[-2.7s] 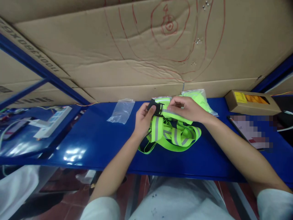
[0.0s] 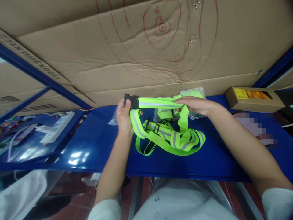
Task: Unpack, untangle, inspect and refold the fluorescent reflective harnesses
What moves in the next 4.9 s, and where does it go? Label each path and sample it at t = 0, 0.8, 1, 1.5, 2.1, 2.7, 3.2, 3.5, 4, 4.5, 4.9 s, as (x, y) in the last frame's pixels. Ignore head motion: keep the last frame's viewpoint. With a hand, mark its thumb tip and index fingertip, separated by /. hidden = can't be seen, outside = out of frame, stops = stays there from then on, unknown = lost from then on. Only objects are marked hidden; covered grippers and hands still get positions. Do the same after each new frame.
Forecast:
left hand: (131, 98)/(132, 101) (116, 96)/(117, 98) (116, 96)/(118, 98) (135, 104)/(134, 99) (144, 110)/(143, 110) (146, 112)/(146, 102) (150, 124)/(150, 112) (154, 120)/(152, 112) (160, 126)/(158, 112) (151, 118)/(148, 111) (148, 113)/(146, 109)
right hand: (171, 102)/(174, 110) (162, 113)/(169, 110) (162, 112)/(167, 110) (164, 106)/(164, 99) (163, 117)/(162, 108) (169, 109)/(167, 102) unknown

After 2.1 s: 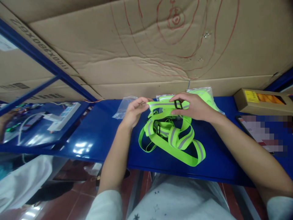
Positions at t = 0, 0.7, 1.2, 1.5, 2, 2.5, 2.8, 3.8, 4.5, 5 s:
fluorescent green reflective harness with black buckles: (172, 131) (173, 130) (174, 128) (174, 130) (177, 131) (174, 129) (173, 131) (175, 130) (176, 134) (175, 137)
left hand: (151, 105)/(150, 105) (152, 107)/(153, 98) (155, 120)/(156, 109) (160, 117)/(158, 108) (165, 123)/(164, 108) (156, 114)/(154, 107) (154, 109)/(152, 105) (163, 119)/(161, 101) (165, 120)/(170, 115) (161, 112)/(158, 107)
right hand: (169, 114)/(169, 104) (176, 106)/(175, 99) unknown

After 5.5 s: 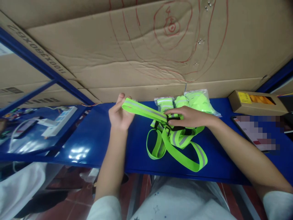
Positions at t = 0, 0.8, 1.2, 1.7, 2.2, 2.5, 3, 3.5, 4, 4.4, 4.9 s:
left hand: (126, 99)/(125, 99) (160, 112)/(158, 113) (172, 128)/(169, 109) (166, 115)/(166, 114) (153, 106)/(150, 115) (147, 101)/(144, 110) (131, 96)/(131, 104) (139, 97)/(137, 107) (138, 97)/(136, 107) (138, 97)/(136, 105) (153, 106)/(143, 104)
right hand: (168, 123)/(162, 116) (176, 103)/(171, 99) (170, 108)/(166, 108) (178, 97)/(174, 98) (167, 118)/(169, 121) (174, 116)/(176, 120) (186, 114)/(193, 118) (187, 119)/(183, 112) (175, 121)/(171, 125) (181, 119)/(181, 122) (179, 113)/(171, 111)

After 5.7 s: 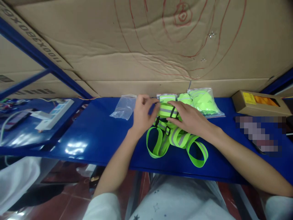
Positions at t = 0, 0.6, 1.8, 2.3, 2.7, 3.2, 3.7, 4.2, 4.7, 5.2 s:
fluorescent green reflective harness with black buckles: (174, 133) (175, 132) (179, 133) (182, 133) (183, 139) (184, 135) (182, 134) (181, 134) (183, 138) (181, 137)
left hand: (160, 106)/(159, 102) (156, 106)/(152, 107) (170, 121)/(168, 106) (161, 118)/(165, 106) (182, 137)/(186, 128) (160, 113)/(158, 116) (171, 133)/(177, 114) (161, 119)/(163, 106) (175, 135)/(189, 126) (179, 127)/(180, 127)
right hand: (168, 118)/(167, 104) (174, 119)/(169, 104) (196, 131)/(185, 98) (211, 134)/(207, 115) (193, 140)/(193, 127) (203, 139)/(206, 127) (222, 132)/(209, 118) (234, 140)/(221, 126) (211, 147)/(204, 130) (205, 146)/(202, 130)

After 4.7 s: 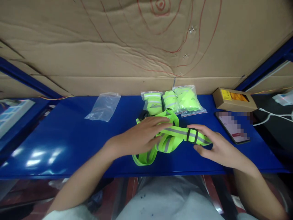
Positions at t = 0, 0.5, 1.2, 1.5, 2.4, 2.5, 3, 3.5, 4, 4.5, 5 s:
fluorescent green reflective harness with black buckles: (167, 138) (165, 137) (164, 137) (165, 137) (169, 146) (170, 144) (166, 140) (164, 142) (164, 142) (178, 140) (182, 135)
left hand: (159, 136)/(173, 126) (163, 127)/(164, 126) (142, 120)/(152, 120) (138, 121)/(152, 117) (192, 142)/(198, 129) (180, 130)/(186, 123) (141, 129)/(149, 119) (141, 125)/(144, 120) (138, 131)/(144, 125) (159, 100)/(164, 86) (187, 70)/(179, 59)
right hand: (193, 145)/(187, 128) (188, 144)/(185, 128) (207, 139)/(199, 131) unknown

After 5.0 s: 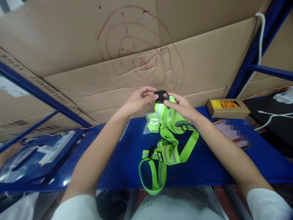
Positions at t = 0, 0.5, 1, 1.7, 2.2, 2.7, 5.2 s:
fluorescent green reflective harness with black buckles: (168, 142) (167, 142) (169, 136) (159, 130) (155, 128) (163, 129) (141, 127)
left hand: (160, 98)/(157, 92) (169, 94)/(164, 84) (170, 113)/(167, 116) (148, 118)/(146, 118) (134, 123)/(132, 117) (137, 122)/(137, 115) (66, 93)/(64, 98)
right hand: (162, 102)/(160, 97) (163, 102)/(165, 91) (188, 79)/(192, 80) (207, 65)/(210, 72) (251, 48)/(250, 63) (232, 61)/(233, 66) (193, 97)/(192, 98)

